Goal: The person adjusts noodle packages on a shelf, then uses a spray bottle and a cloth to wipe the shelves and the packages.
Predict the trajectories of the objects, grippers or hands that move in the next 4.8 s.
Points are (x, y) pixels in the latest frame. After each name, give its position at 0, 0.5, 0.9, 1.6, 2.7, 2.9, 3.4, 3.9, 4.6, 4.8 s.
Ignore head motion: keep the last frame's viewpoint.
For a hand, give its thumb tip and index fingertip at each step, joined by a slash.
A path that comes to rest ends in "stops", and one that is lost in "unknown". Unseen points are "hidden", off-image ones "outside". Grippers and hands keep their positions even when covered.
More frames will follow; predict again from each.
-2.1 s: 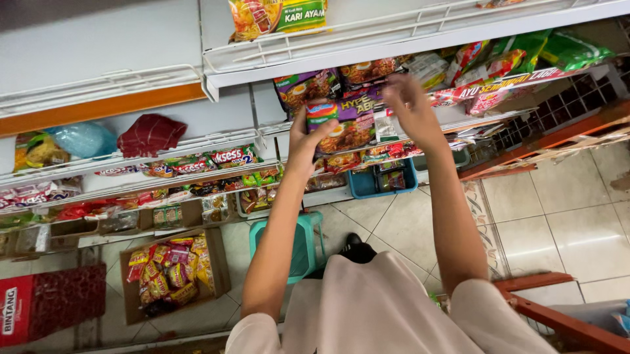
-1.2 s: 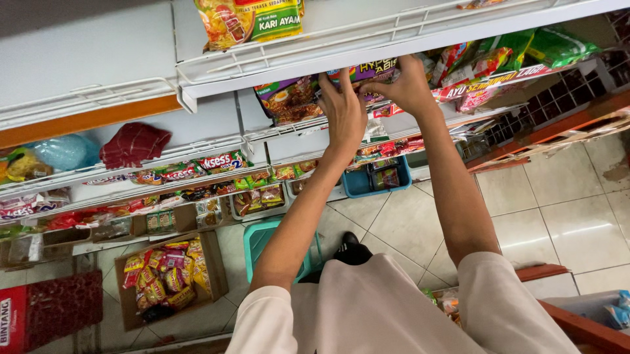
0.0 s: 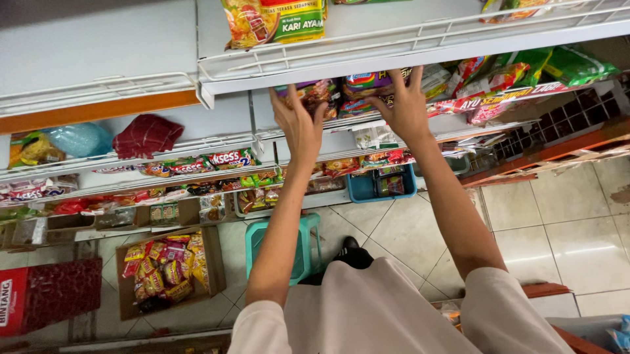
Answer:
left hand: (326, 102)/(290, 80) (324, 97)/(285, 72) (326, 98)/(278, 77) (363, 117)/(363, 88) (362, 93)/(397, 69) (370, 87)/(395, 65) (377, 90)/(395, 65) (371, 91)/(396, 68) (328, 104)/(313, 84) (314, 99)/(280, 82)
right hand: (367, 99)/(388, 64) (372, 87)/(390, 52) (372, 91)/(410, 45) (380, 84)/(421, 56) (380, 108)/(405, 88) (389, 99)/(408, 91) (396, 92)/(406, 89) (400, 93)/(408, 92) (375, 98)/(404, 55) (374, 99)/(400, 59)

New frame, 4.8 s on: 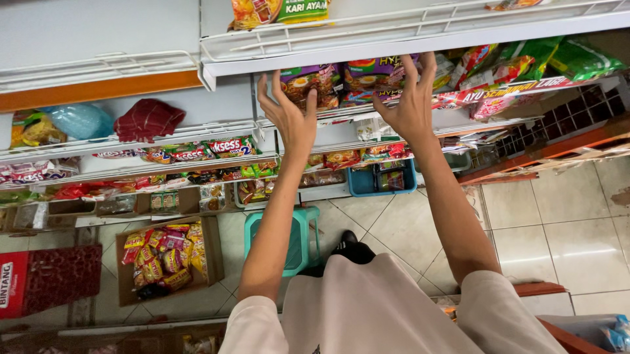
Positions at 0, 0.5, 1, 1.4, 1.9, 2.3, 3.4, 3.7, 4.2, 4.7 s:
yellow-green red-edged noodle packs: (490, 67) (490, 67) (490, 67) (490, 67) (489, 64) (504, 68) (482, 155) (493, 151) (529, 137) (526, 139)
white and yellow noodle pack: (443, 71) (443, 71) (443, 71) (443, 71) (443, 71) (443, 71) (443, 71) (443, 71) (429, 75) (440, 71)
left hand: (313, 92)/(277, 73) (376, 154)/(375, 128) (405, 144)/(420, 141) (462, 142)/(452, 124) (509, 88)/(498, 63) (526, 91)/(514, 69) (502, 154)/(474, 120) (479, 119)/(465, 96) (434, 81)/(434, 48) (437, 62)/(447, 39)
right hand: (375, 92)/(402, 51) (390, 126)/(393, 111) (415, 175)/(419, 149) (485, 143)/(456, 139) (522, 158)/(518, 148) (541, 158)/(538, 149) (518, 147)/(497, 134) (528, 146)/(514, 132) (570, 130)/(549, 121) (567, 131)/(547, 124)

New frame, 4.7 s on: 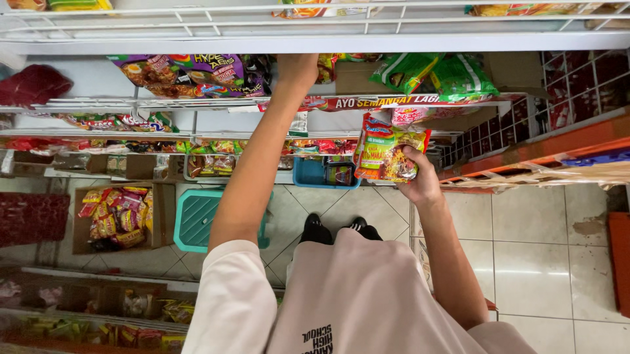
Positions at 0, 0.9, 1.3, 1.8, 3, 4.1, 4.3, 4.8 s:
yellow-green red-edged noodle packs: (390, 151) (332, 101) (292, 68) (296, 69) (287, 75) stops
white and yellow noodle pack: (313, 67) (290, 63) hidden hidden hidden hidden hidden hidden
green noodle pack: (406, 71) (406, 71) (406, 71) (406, 71) (406, 71) (378, 60) (368, 53) (366, 59)
green noodle pack: (463, 78) (463, 78) (463, 78) (463, 78) (463, 78) (463, 78) (449, 62) (480, 63)
left hand: (309, 57)/(316, 32) (328, 117)/(305, 69) (295, 92)/(255, 53) (288, 88)/(262, 56) (413, 86)/(393, 48) (370, 60)/(355, 35) (365, 55)/(352, 33) (343, 52)/(350, 37)
right hand: (408, 149)/(397, 138) (338, 116)/(353, 74) (299, 69)/(305, 38) (309, 90)/(329, 51) (424, 113)/(433, 97) (387, 82)/(414, 52) (420, 98)/(450, 55) (487, 68)/(501, 62)

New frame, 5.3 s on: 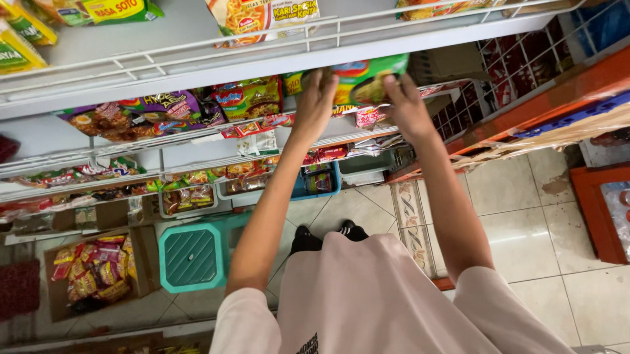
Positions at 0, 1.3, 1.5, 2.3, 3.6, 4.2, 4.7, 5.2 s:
green noodle pack: (366, 81) (315, 102) (315, 102) hidden hidden hidden hidden hidden
left hand: (333, 78)/(322, 66) (349, 166)/(340, 145) (313, 186)/(303, 168) (152, 299)/(169, 274) outside outside outside outside
right hand: (387, 77)/(382, 68) (343, 158)/(318, 162) (319, 182)/(298, 179) (125, 334)/(113, 317) outside outside outside outside

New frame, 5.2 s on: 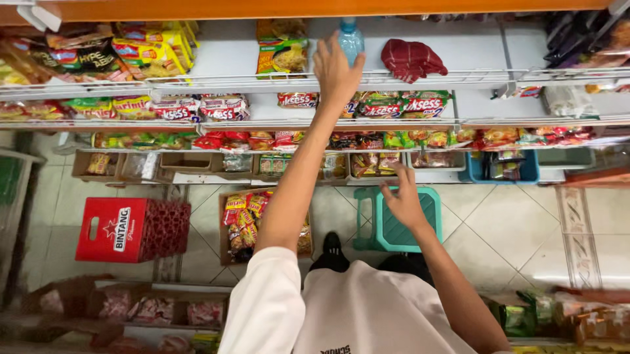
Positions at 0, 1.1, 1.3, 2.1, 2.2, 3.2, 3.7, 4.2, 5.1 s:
blue spray bottle: (349, 43) (342, 167) (328, 184) (335, 193) (345, 202) (393, 185) (423, 128) (362, 128) (366, 142)
dark red striped cloth: (412, 60) (412, 60) (412, 72) (398, 168) (380, 198) (461, 204) (513, 72) (457, 58) (485, 65)
left hand: (363, 55)/(335, 34) (348, 161)/(339, 153) (333, 173)/(325, 165) (346, 189)/(325, 155) (359, 196)/(346, 160) (418, 161)/(421, 143) (449, 91)/(453, 74) (377, 98)/(376, 66) (376, 117)/(373, 81)
right hand: (383, 186)/(390, 165) (415, 101)/(436, 72) (408, 79)/(428, 63) (414, 167)/(405, 166) (396, 198)/(379, 193) (478, 197)/(449, 184) (515, 73)/(530, 58) (459, 76)/(452, 64) (481, 67)/(487, 54)

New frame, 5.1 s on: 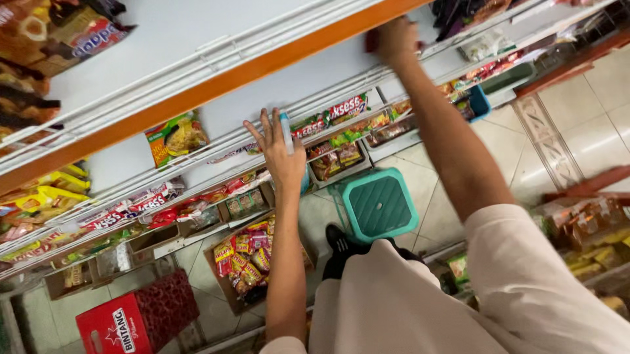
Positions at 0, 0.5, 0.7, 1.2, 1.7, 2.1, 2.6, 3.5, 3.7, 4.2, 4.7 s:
blue spray bottle: (297, 165) (290, 168) (297, 172) (315, 186) (341, 212) (347, 215) (374, 182) (368, 133) (367, 132) (369, 130) (385, 143)
dark red striped cloth: (382, 39) (320, 70) (291, 85) (383, 135) (401, 170) (403, 174) (408, 128) (406, 84) (424, 77) (409, 90) (425, 119)
left hand: (295, 139)/(276, 108) (294, 143)/(278, 110) (294, 145)/(280, 112) (319, 179)/(315, 159) (347, 191)/(343, 181) (350, 196)/(338, 185) (378, 162)/(376, 154) (365, 114)/(362, 98) (362, 113)/(358, 97) (365, 114)/(364, 97) (382, 131)/(382, 116)

